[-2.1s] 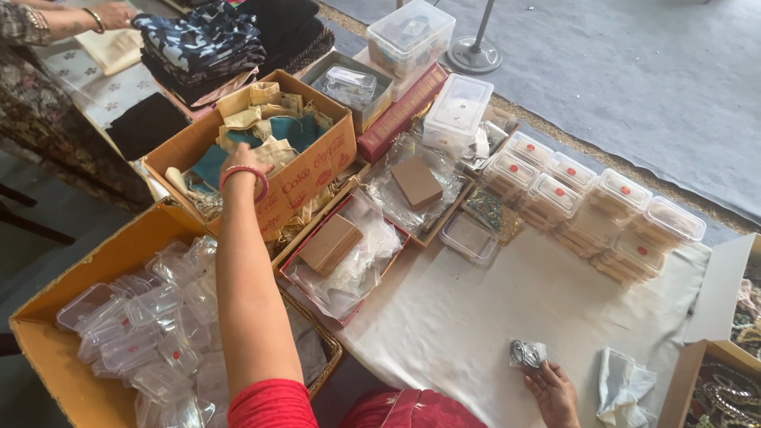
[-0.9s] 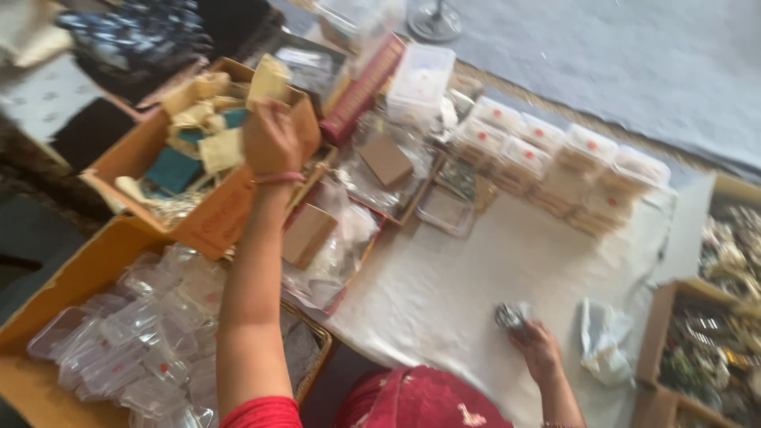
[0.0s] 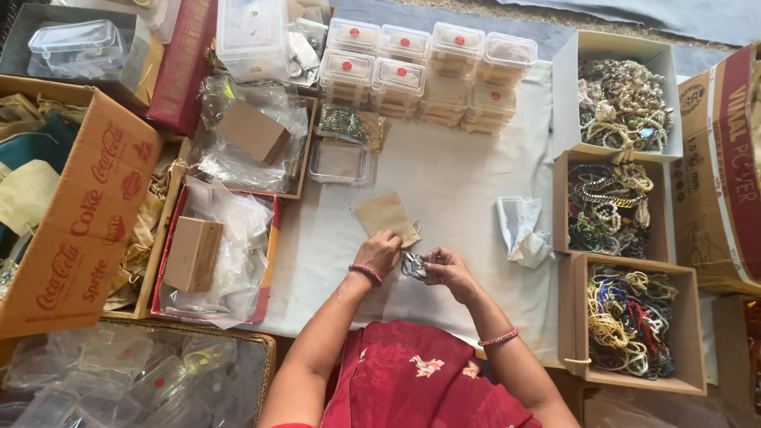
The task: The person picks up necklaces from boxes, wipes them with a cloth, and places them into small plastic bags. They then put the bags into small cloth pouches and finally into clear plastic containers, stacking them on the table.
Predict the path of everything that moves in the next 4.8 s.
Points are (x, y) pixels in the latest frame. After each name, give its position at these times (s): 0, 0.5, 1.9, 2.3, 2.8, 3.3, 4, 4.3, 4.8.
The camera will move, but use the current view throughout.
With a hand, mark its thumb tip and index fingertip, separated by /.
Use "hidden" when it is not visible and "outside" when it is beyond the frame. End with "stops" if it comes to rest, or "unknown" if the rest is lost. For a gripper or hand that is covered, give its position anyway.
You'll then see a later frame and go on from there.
beige cloth pouch: (386, 218) (387, 215) (385, 212) (381, 208) (377, 212) (395, 231) (412, 258) (408, 263) (407, 262)
left hand: (399, 249)/(398, 244) (394, 242)/(397, 236) (384, 249)/(382, 239) (382, 246)/(380, 232) (374, 236)/(371, 228) (400, 248)/(398, 210) (403, 249)/(395, 235) (399, 243)/(397, 237) (399, 247)/(386, 221)
right hand: (426, 263)/(425, 258) (418, 256)/(419, 253) (395, 245)/(395, 235) (389, 241)/(387, 225) (383, 249)/(386, 224) (415, 229)/(416, 224) (429, 245)/(432, 238) (420, 249)/(419, 241) (417, 246)/(428, 220)

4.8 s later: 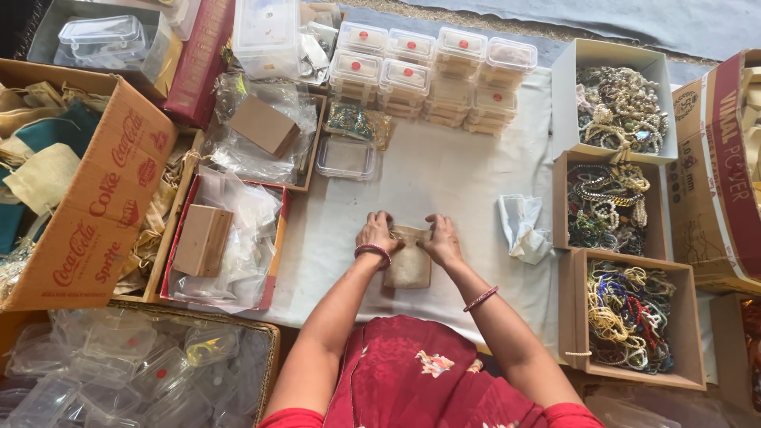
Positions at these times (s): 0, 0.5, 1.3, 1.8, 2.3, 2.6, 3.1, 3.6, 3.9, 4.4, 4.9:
beige cloth pouch: (408, 258) (407, 259) (416, 250) (412, 244) (418, 237) (419, 231) (421, 232) (455, 227) (438, 251) (407, 254) hidden
small clear plastic container: hidden hidden hidden hidden hidden hidden (148, 371) (371, 241) (407, 245) stops
left hand: (401, 243)/(388, 217) (398, 240)/(396, 223) (402, 256)/(404, 251) (403, 260)/(404, 251) (259, 287)/(244, 285) (224, 343)/(201, 353) (177, 367)/(123, 375) (372, 251)/(370, 224) (418, 234)/(420, 222) (407, 238)/(399, 231) (393, 274)/(398, 263)
right hand: (418, 242)/(429, 218) (418, 246)/(422, 237) (430, 269)/(424, 258) (412, 271)/(414, 251) (424, 231)/(418, 232) (426, 226)/(420, 227) (428, 226)/(423, 229) (463, 226)/(459, 225) (453, 258)/(451, 249) (417, 262)/(409, 255) (424, 264)/(418, 256)

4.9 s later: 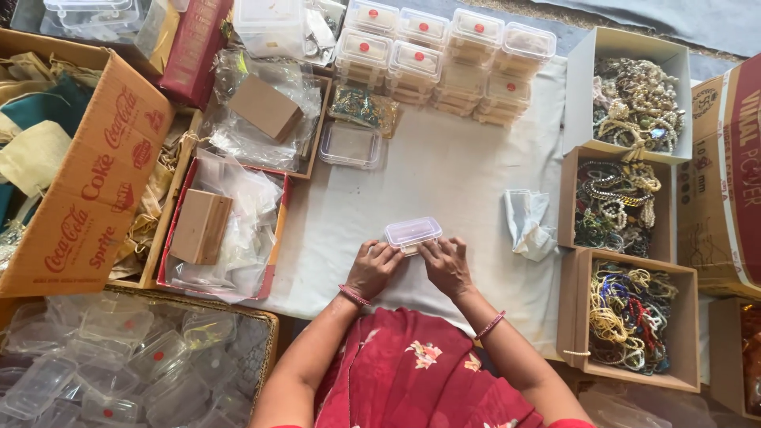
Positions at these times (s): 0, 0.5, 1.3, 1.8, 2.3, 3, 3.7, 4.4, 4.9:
small clear plastic container: (413, 234) (410, 235) (410, 224) (430, 27) (435, 27) (439, 12) stops
white and black pearl necklace: hidden hidden hidden hidden hidden hidden hidden (635, 214) (755, 210)
left hand: (395, 262)/(401, 251) (398, 272)/(400, 243) (399, 258)/(393, 221) (386, 232)/(392, 217) (387, 233)/(388, 218) (394, 255)/(397, 233) (416, 245)/(416, 229) (400, 244)/(397, 231) (407, 236)/(407, 224)
right hand: (427, 254)/(421, 246) (415, 267)/(420, 244) (422, 242)/(411, 206) (431, 56)/(438, 9) (440, 55)/(440, 4) (509, 242)/(511, 236) (670, 305)/(680, 301) (623, 214)/(638, 213) outside

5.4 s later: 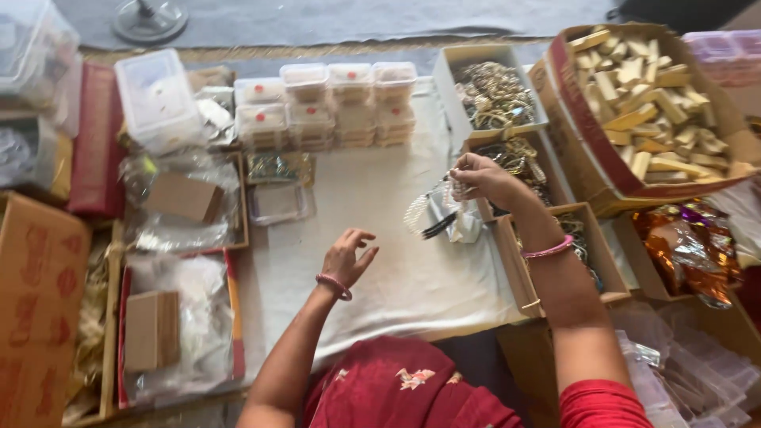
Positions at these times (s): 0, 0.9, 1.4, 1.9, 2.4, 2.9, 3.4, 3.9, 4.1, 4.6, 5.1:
white wiping cloth: (463, 224) (386, 226) (434, 210) (438, 219) (438, 219) (438, 219) (436, 214) (357, 239) (413, 196) (403, 207) (385, 220)
white and black pearl necklace: (434, 213) (385, 256) (390, 243) (383, 260) (385, 270) (386, 270) (384, 250) (380, 242) (372, 241) (375, 241) (377, 245)
left hand: (376, 250)/(372, 241) (380, 278)/(365, 265) (373, 247)/(368, 237) (374, 246)/(371, 243) (371, 252)/(375, 247) (379, 247)/(381, 243) (337, 245)/(337, 233) (336, 271)/(329, 266) (329, 268)/(327, 269) stops
right hand: (454, 172)/(454, 173) (411, 237)/(399, 226) (418, 232)/(417, 212) (379, 246)/(380, 243) (380, 250)/(378, 237) (383, 249)/(387, 245) (428, 217)/(437, 194) (377, 254)/(362, 247) (428, 215)/(413, 201) (421, 218)/(404, 203) (401, 230)/(391, 222)

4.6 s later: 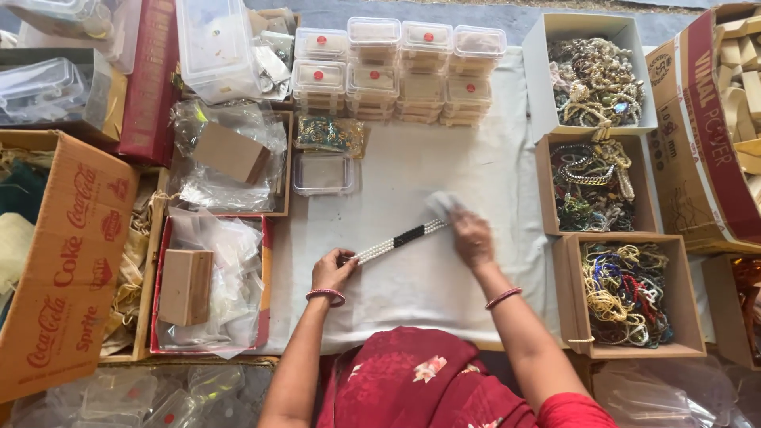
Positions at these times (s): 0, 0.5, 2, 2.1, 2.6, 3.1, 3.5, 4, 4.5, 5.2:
white wiping cloth: (445, 207) (422, 217) (395, 235) (418, 225) (481, 214) (425, 210) (500, 209) (472, 219) (520, 227) (520, 227)
white and black pearl necklace: (408, 235) (408, 241) (446, 233) (428, 236) (439, 220) (427, 246) (440, 241) (436, 238) (444, 238) (407, 246)
left hand: (355, 257)/(352, 254) (356, 253)/(351, 259) (369, 241)/(367, 244) (368, 239)/(368, 244) (398, 203)/(395, 200) (378, 254)/(381, 253) (373, 255)/(377, 253) (370, 254)/(372, 253) (399, 250)/(390, 241) (406, 220)/(405, 215)
right hand: (463, 222)/(448, 202) (438, 231)/(429, 221) (415, 246)/(406, 236) (437, 241)/(426, 230) (491, 218)/(487, 215) (439, 240)/(437, 222) (498, 228)/(490, 216) (483, 234)/(475, 225) (403, 267)/(403, 235) (415, 255)/(397, 258)

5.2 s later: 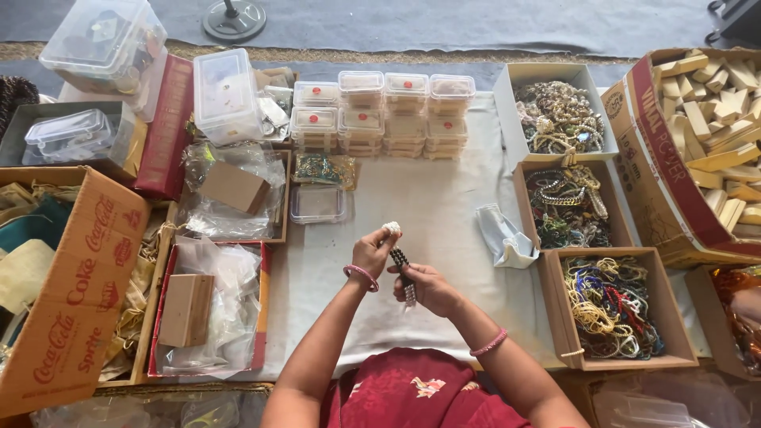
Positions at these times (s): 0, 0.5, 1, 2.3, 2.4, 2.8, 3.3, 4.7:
white and black pearl necklace: (400, 259) (414, 247) (407, 258) (392, 251) (396, 254) (400, 284) (402, 285) (412, 277)
left hand: (397, 235)/(397, 232) (408, 262)/(404, 257) (401, 249)/(413, 260) (400, 255)/(387, 259) (401, 256)/(404, 262) (397, 259)/(402, 276) (396, 261)/(407, 270) (204, 203)/(190, 199)
right hand: (407, 266)/(391, 271) (445, 228)/(421, 236) (426, 241)/(392, 246) (407, 259)/(409, 243) (396, 266)/(400, 240) (389, 264)/(385, 261) (388, 270)/(388, 268) (405, 253)/(396, 256)

